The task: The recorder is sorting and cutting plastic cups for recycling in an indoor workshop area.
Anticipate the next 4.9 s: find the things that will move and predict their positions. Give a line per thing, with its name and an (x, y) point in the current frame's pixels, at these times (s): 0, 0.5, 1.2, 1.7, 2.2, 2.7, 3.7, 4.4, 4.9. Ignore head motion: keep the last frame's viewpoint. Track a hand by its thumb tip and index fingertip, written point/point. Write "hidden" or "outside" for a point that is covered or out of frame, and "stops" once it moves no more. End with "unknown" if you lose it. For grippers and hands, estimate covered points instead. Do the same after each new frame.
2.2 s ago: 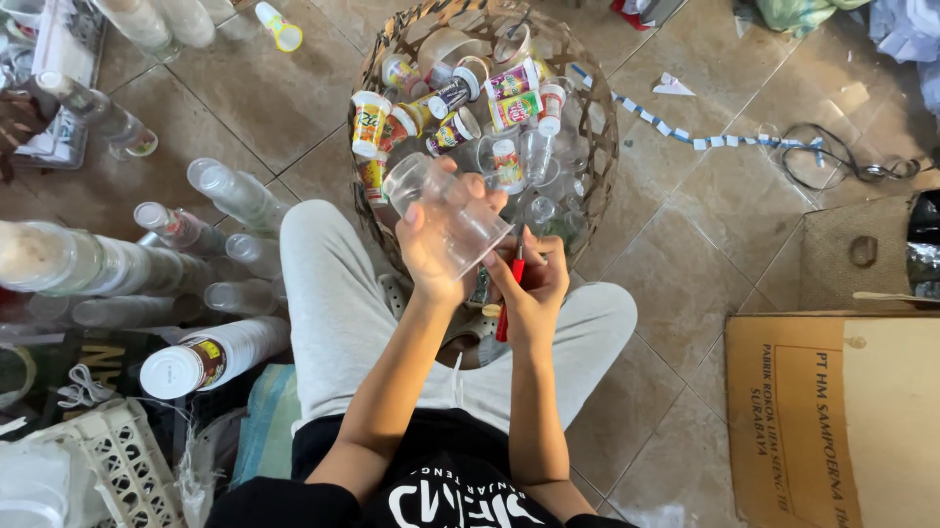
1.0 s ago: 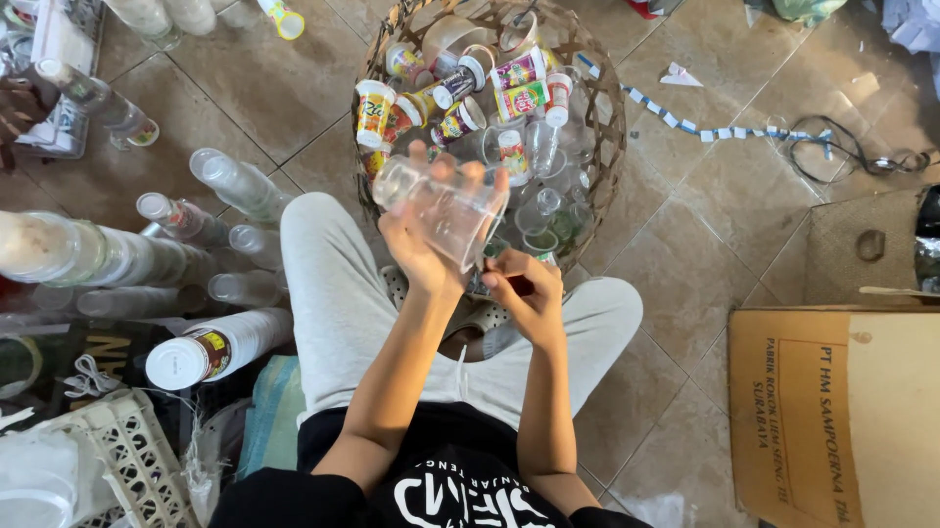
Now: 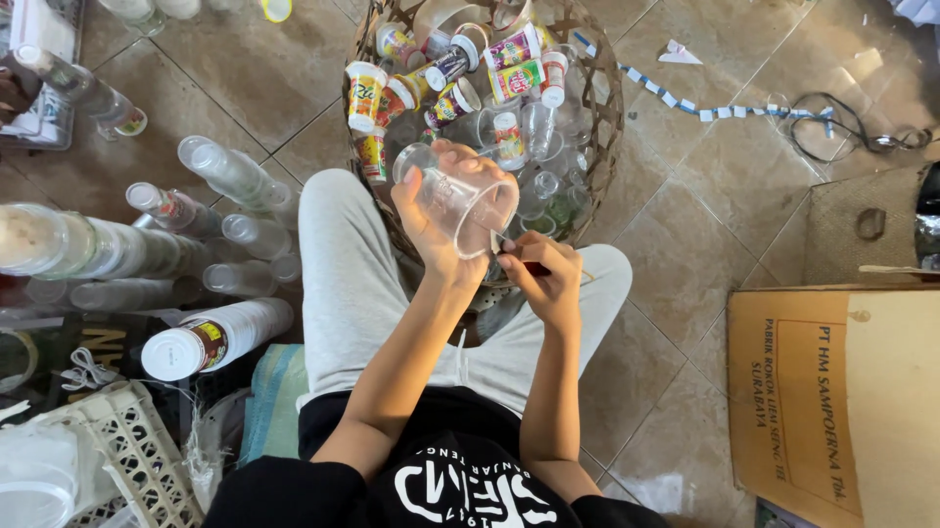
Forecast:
clear plastic cup: (457, 198) (470, 196) (493, 190) (460, 183) (470, 186) (462, 169) (457, 191) (466, 197) (492, 189)
red-handled cutter knife: (530, 264) (541, 256) (557, 246) (525, 258) (547, 258) (566, 241) (528, 262) (567, 238) (539, 267)
left hand: (410, 174)/(433, 149) (435, 163)/(451, 151) (464, 148)/(481, 153) (446, 159)/(473, 158) (446, 142)/(470, 158) (418, 138)/(464, 132) (414, 166)/(440, 141) (445, 154)/(461, 156) (514, 181)/(489, 154)
right hand: (496, 251)/(515, 268) (510, 236)/(527, 257) (531, 226)/(543, 242) (494, 245)/(501, 252) (518, 247)/(528, 251) (541, 221)/(550, 235) (497, 245)/(512, 261) (547, 216)/(558, 238) (512, 253)/(525, 265)

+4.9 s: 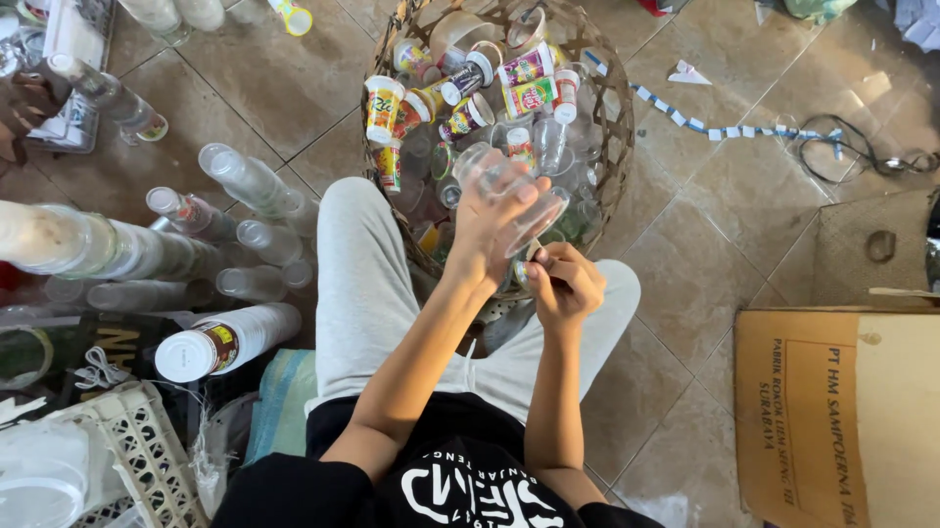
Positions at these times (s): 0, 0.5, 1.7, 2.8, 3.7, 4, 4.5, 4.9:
clear plastic cup: (510, 198) (514, 215) (527, 237) (520, 227) (484, 194) (494, 188) (489, 198) (489, 194)
red-handled cutter knife: (554, 276) (585, 285) (564, 291) (555, 280) (549, 270) (555, 262) (560, 253) (535, 277)
left hand: (532, 190)/(507, 164) (555, 228)/(488, 163) (563, 243)/(491, 180) (543, 248)/(504, 171) (475, 189)/(482, 164) (484, 171)/(506, 165) (480, 169)/(501, 169) (472, 165)/(494, 161)
right hand: (528, 261)/(540, 273) (568, 272)/(571, 286) (590, 276)/(583, 293) (581, 262)/(575, 283) (515, 248)/(534, 267) (524, 242)/(542, 262) (535, 228)/(548, 248) (501, 272)/(514, 271)

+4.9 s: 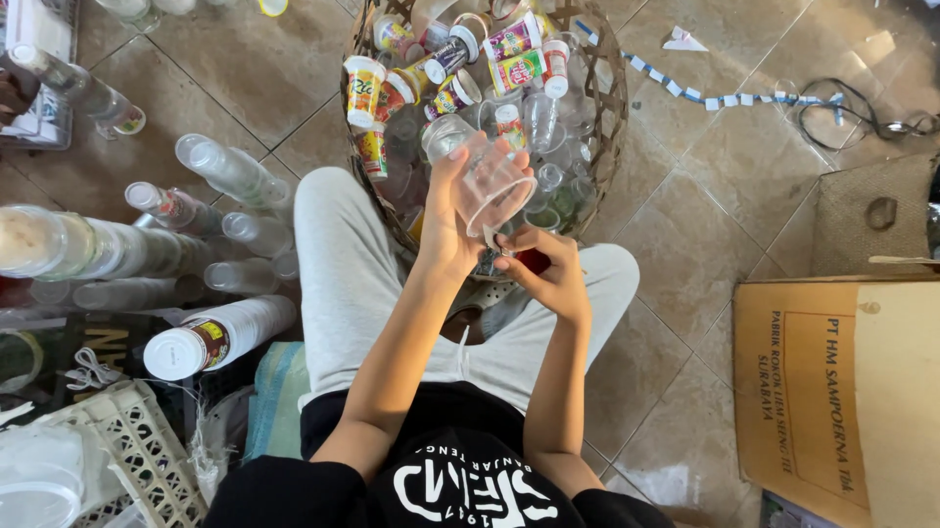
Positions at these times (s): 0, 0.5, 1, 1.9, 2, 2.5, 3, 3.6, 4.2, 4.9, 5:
clear plastic cup: (477, 176) (465, 183) (445, 190) (444, 197) (446, 199) (444, 199) (449, 201) (468, 202) (482, 190) (503, 189) (501, 184)
red-handled cutter knife: (527, 260) (524, 274) (532, 274) (535, 283) (533, 284) (531, 284) (543, 279) (548, 273) (551, 252) (575, 249) (568, 251)
left hand: (458, 146)/(482, 141) (387, 225)/(464, 109) (386, 193)/(430, 125) (405, 192)/(420, 141) (407, 194)/(424, 136) (394, 190)/(421, 137) (394, 182)/(430, 139) (421, 185)/(448, 144) (449, 153)/(473, 138) (487, 164)/(495, 159) (481, 169)/(491, 153)
right hand: (492, 256)/(506, 254) (498, 274)/(495, 263) (501, 266)/(489, 255) (509, 278)/(497, 271) (505, 274)/(492, 268) (503, 276)/(488, 270) (518, 275)/(506, 265) (518, 265)/(510, 253) (526, 241)/(522, 237) (552, 229)/(551, 215) (542, 234)/(541, 220)

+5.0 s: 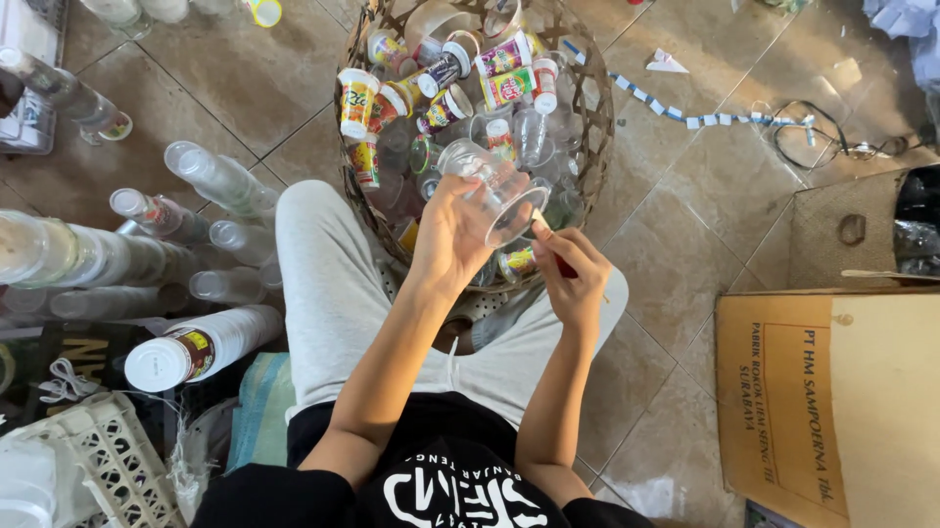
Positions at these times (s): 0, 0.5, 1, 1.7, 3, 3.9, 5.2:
clear plastic cup: (493, 191) (443, 167) (443, 164) (490, 177) (513, 208) (502, 199) (234, 256)
red-handled cutter knife: (560, 257) (533, 252) (540, 252) (555, 255) (553, 273) (539, 266) (520, 247)
left hand: (474, 175)/(484, 160) (448, 150)/(428, 138) (452, 146)/(425, 137) (495, 172)/(487, 145) (548, 237)/(499, 181) (528, 213)/(483, 167) (239, 251)/(193, 244)
right hand: (534, 240)/(533, 226) (516, 247)/(505, 220) (523, 242)/(511, 218) (539, 248)/(544, 221) (549, 257)/(541, 258) (518, 254)/(515, 253) (533, 206)/(530, 184)

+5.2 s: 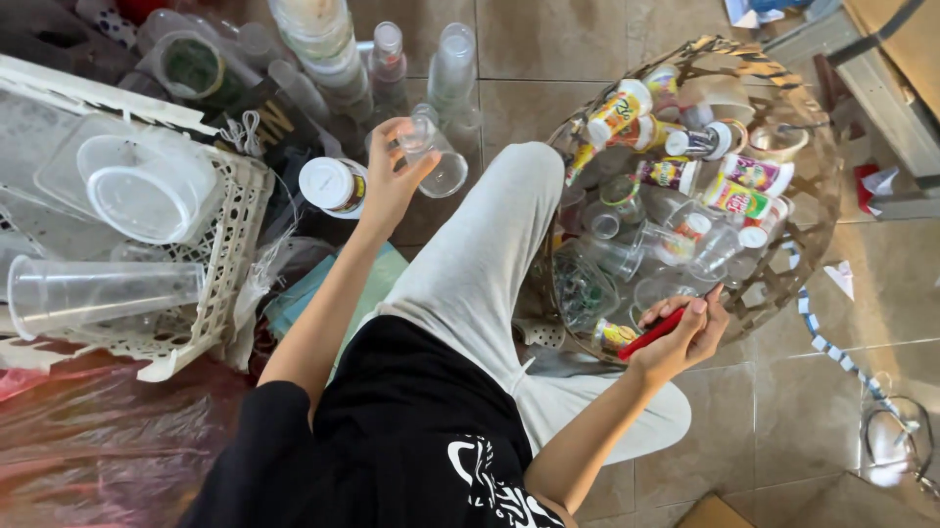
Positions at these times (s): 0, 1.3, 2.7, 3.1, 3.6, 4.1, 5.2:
red-handled cutter knife: (664, 327) (633, 291) (594, 309) (585, 305) (588, 301) (637, 358) (752, 365)
clear plastic cup: (604, 224) (604, 224) (604, 224) (604, 224) (623, 238) (633, 221) (876, 366)
left hand: (439, 155)/(407, 122) (449, 162)/(437, 139) (508, 135)/(509, 119) (608, 202)/(624, 191) (610, 253)/(616, 217) (612, 221)/(610, 199) (744, 247)/(763, 233)
right hand: (710, 306)/(717, 284) (668, 262)/(670, 246) (574, 307)/(600, 285) (564, 296)/(587, 290) (568, 299)/(577, 292) (674, 317)/(644, 326) (746, 322)/(789, 310)

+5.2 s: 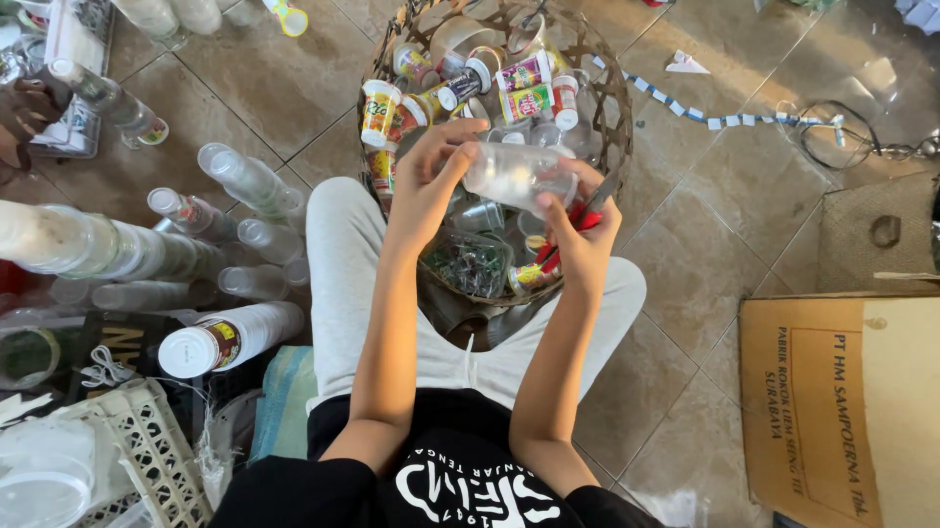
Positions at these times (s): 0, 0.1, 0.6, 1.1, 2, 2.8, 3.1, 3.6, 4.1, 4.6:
red-handled cutter knife: (576, 224) (577, 223) (579, 237) (588, 243) (593, 240) (589, 246) (592, 248) (614, 264) (607, 251) (628, 248)
clear plastic cup: (519, 175) (524, 168) (459, 173) (466, 152) stops
yellow printed drink cup: (379, 113) (379, 113) (379, 113) (379, 113) (474, 119) (463, 228) (450, 218) (533, 234) (512, 200) (472, 94)
left hand: (475, 148)/(483, 127) (475, 146)/(489, 125) (461, 166)/(425, 147) (399, 165)/(385, 139) (438, 145)/(441, 113) (425, 206)/(465, 178) (425, 217)/(475, 194) (479, 190)/(526, 176) (457, 174)/(483, 155) (443, 107)/(428, 108)
right hand: (543, 196)/(568, 164) (550, 193)/(573, 166) (549, 199)/(559, 172) (562, 208)/(563, 191) (583, 198)/(581, 179) (573, 224)/(564, 197) (572, 229)/(565, 198) (601, 251)/(605, 217) (578, 219)/(589, 195) (607, 212)/(606, 195)

